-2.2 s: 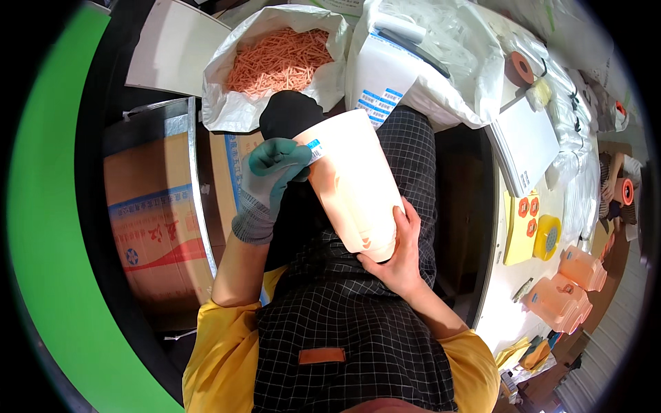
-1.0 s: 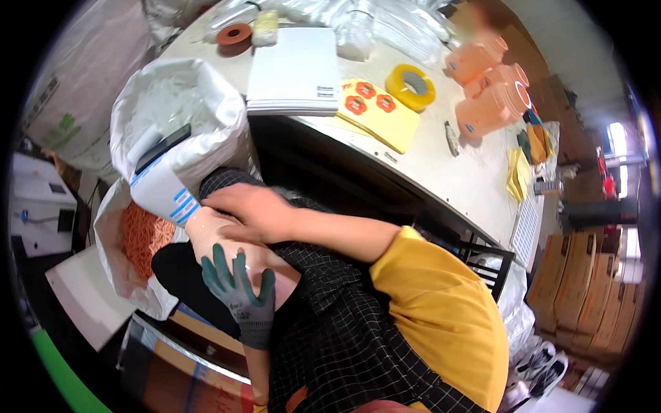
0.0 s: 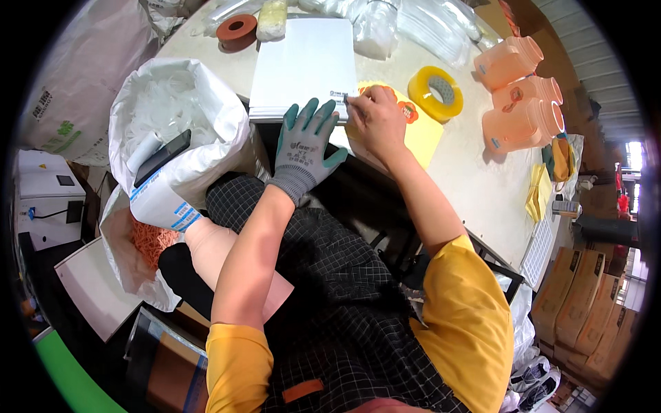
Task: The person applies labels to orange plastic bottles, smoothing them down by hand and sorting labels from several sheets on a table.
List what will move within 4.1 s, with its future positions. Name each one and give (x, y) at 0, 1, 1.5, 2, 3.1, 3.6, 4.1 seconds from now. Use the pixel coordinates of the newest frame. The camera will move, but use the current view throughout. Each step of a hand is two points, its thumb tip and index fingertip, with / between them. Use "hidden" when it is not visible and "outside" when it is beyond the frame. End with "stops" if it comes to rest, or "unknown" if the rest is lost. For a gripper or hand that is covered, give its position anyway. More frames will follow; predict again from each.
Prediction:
orange plastic bottle with handle: (236, 268) (237, 271) (250, 274) (253, 270) (235, 297) (231, 275) (231, 275)
small utility knife: (357, 105) (254, 251) (255, 265) (252, 263) (252, 295) (422, 139) (420, 127)
clear logo label: (338, 95) (211, 272) (202, 289) (208, 282) hidden hidden hidden
left hand: (342, 151)/(335, 113) (256, 292)/(232, 286) (267, 299)/(251, 296) (269, 296)/(255, 288) (168, 262)/(178, 250) (365, 200)/(368, 154) (394, 170)/(398, 134)
right hand: (352, 109)/(352, 103) (259, 255)/(236, 255) (259, 268)/(236, 269) (261, 266)/(237, 262) (263, 294)/(242, 284) (416, 142)/(418, 134) (416, 130)/(413, 116)

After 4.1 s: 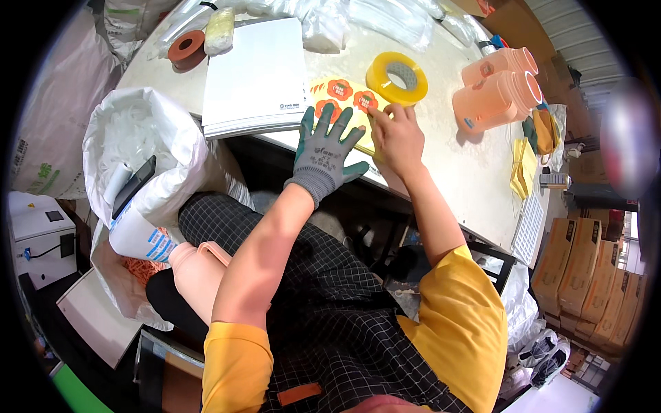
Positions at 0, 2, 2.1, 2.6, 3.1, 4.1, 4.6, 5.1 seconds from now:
orange plastic bottle with handle: (212, 287) (227, 299) (226, 300) (232, 293) (234, 294) (480, 68) (471, 77) (471, 77)
small utility knife: (382, 116) (249, 262) (243, 278) (305, 239) (299, 202) hidden hidden (430, 156)
orange flower sticker: (365, 101) (222, 294) (215, 300) (217, 297) (222, 302) hidden hidden hidden
left hand: (362, 164)/(361, 126) (282, 310)/(238, 303) (281, 309)/(238, 303) (261, 319)/(231, 312) (285, 324)/(266, 311) (305, 304)/(286, 282) (313, 299)/(290, 277) (212, 330)/(184, 336)
right hand: (380, 120)/(375, 106) (247, 278)/(222, 277) (242, 288)/(217, 287) (262, 235)/(262, 235) (271, 239)/(276, 222) (464, 91)/(482, 80) (403, 133)/(426, 110) (253, 242)/(239, 231)

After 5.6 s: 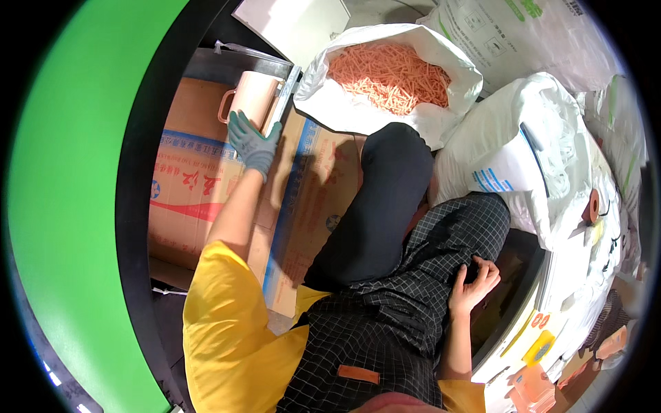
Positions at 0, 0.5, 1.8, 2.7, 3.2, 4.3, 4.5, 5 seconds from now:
orange plastic bottle with handle: (251, 103) (249, 108) (446, 248) (449, 185) (450, 268) (453, 230) (444, 223) (451, 240)
left hand: (280, 124)/(237, 110) (237, 113)/(229, 116) (435, 277)/(444, 262) (423, 240)/(415, 183) (434, 312)/(454, 276) (445, 245)/(457, 221) (434, 234)/(444, 215) (455, 219)/(464, 208)
right hand: (465, 267)/(476, 258) (462, 268)/(474, 261) (420, 259)/(467, 232) (523, 227)/(540, 222) (563, 186)/(564, 186) (428, 261)/(443, 250) (424, 254)/(437, 242) (438, 270)/(454, 258)

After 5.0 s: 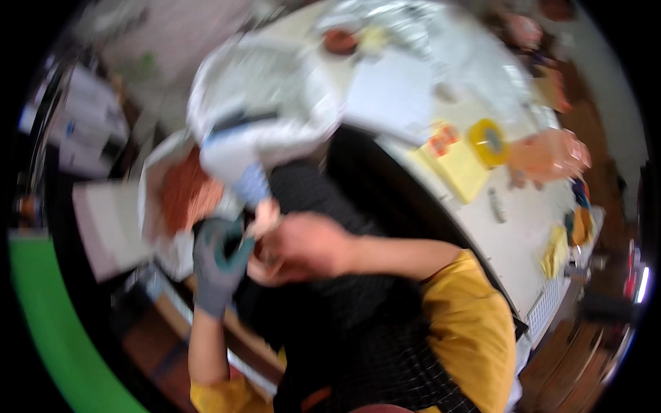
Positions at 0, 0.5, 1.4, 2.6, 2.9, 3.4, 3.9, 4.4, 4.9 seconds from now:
orange plastic bottle with handle: (268, 248) (277, 247) (277, 247) (266, 254) (273, 254) (274, 262) (285, 246) (291, 267) (287, 257)
small utility knife: (497, 204) (497, 204) (497, 204) (497, 204) (497, 204) (497, 204) (497, 204) (497, 204) (476, 171)
blue and white barcode label: hidden (261, 176) (253, 169) (212, 269) (216, 265) (218, 276) hidden hidden hidden
strip of barcode labels: (236, 167) (244, 182) (234, 150) (240, 169) stops
left hand: (248, 240)/(239, 231) (243, 199)/(221, 179) (244, 172)/(239, 166) (207, 274)/(210, 275) (207, 273)/(211, 268) (214, 282)/(214, 280) (242, 288)/(237, 273) (291, 268)/(276, 244) (367, 209)/(369, 169)
right hand: (283, 274)/(273, 258) (266, 185)/(263, 172) (255, 175)/(256, 170) (319, 298)/(313, 231) (328, 300)/(322, 229) (328, 304)/(311, 254) (323, 271)/(303, 170) (324, 206)/(324, 180) (477, 174)/(479, 169)

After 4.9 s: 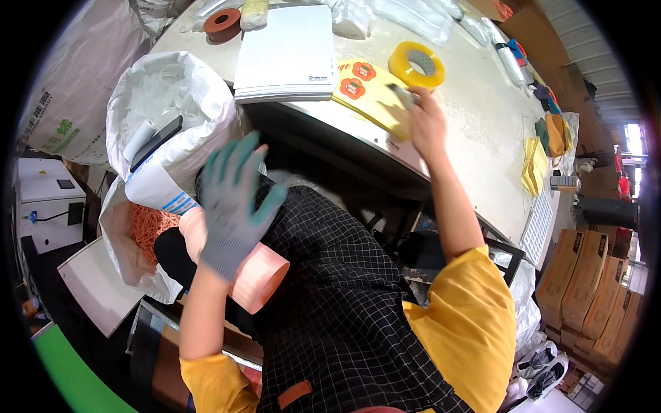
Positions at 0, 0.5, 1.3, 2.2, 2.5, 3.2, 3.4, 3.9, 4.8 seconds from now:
orange plastic bottle with handle: (236, 260) (236, 260) (236, 260) (252, 256) (252, 254) (246, 256) (228, 284) (233, 266) (222, 250)
small utility knife: (404, 96) (347, 82) (296, 96) (225, 237) (223, 239) (243, 219) (220, 282) (396, 120) (404, 68)
clear logo label: (318, 78) (318, 78) (277, 99) (229, 258) (228, 258) (220, 260) hidden hidden hidden
orange flower sticker: (364, 71) (364, 71) (364, 71) (364, 71) (364, 71) (364, 71) (364, 71) (364, 71) (390, 40)
left hand: (278, 186)/(262, 145) (330, 134)/(323, 95) (335, 156)/(325, 128) (278, 284)/(269, 284) (281, 281)/(259, 279) (256, 283)/(230, 278) (172, 272)/(150, 263) (189, 211)/(171, 189) (372, 139)/(360, 102)
right hand: (408, 99)/(410, 92) (345, 83)/(354, 80) (293, 93)/(319, 99) (224, 251)/(241, 234) (224, 252)/(239, 236) (236, 234)/(242, 202) (229, 300)/(209, 257) (382, 119)/(388, 114) (405, 61)/(396, 53)

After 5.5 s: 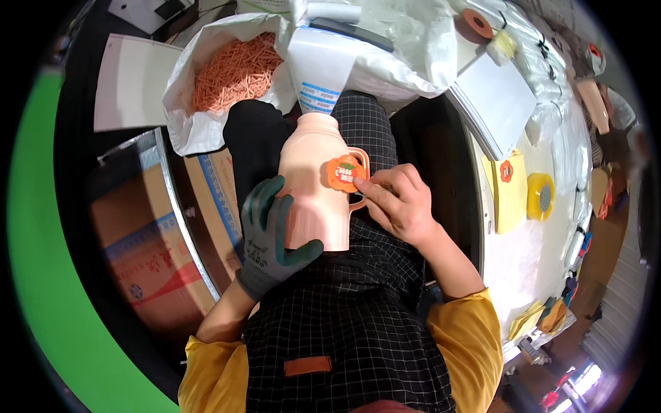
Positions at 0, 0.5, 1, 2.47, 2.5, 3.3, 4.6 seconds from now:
orange plastic bottle with handle: (316, 184) (325, 185) (326, 185) (574, 233) stops
small utility knife: (372, 188) (353, 194) (333, 198) (537, 245) stops
orange flower sticker: (345, 173) (314, 181) (316, 181) hidden hidden hidden hidden
white label backing sheet: (494, 101) (494, 101) (494, 101) (494, 101) (494, 101) (498, 88) hidden
left hand: (320, 240)/(296, 195) (329, 242)/(304, 201) (331, 240)/(312, 197) (380, 241)/(395, 207) (382, 242)/(396, 208) (374, 242)/(385, 211) (358, 231)/(372, 205)
right hand: (366, 201)/(357, 179) (346, 201)/(329, 185) (339, 208)/(325, 182) (508, 175)/(521, 171) (498, 159)/(512, 152) (497, 128)/(497, 126) (443, 213)/(438, 209)

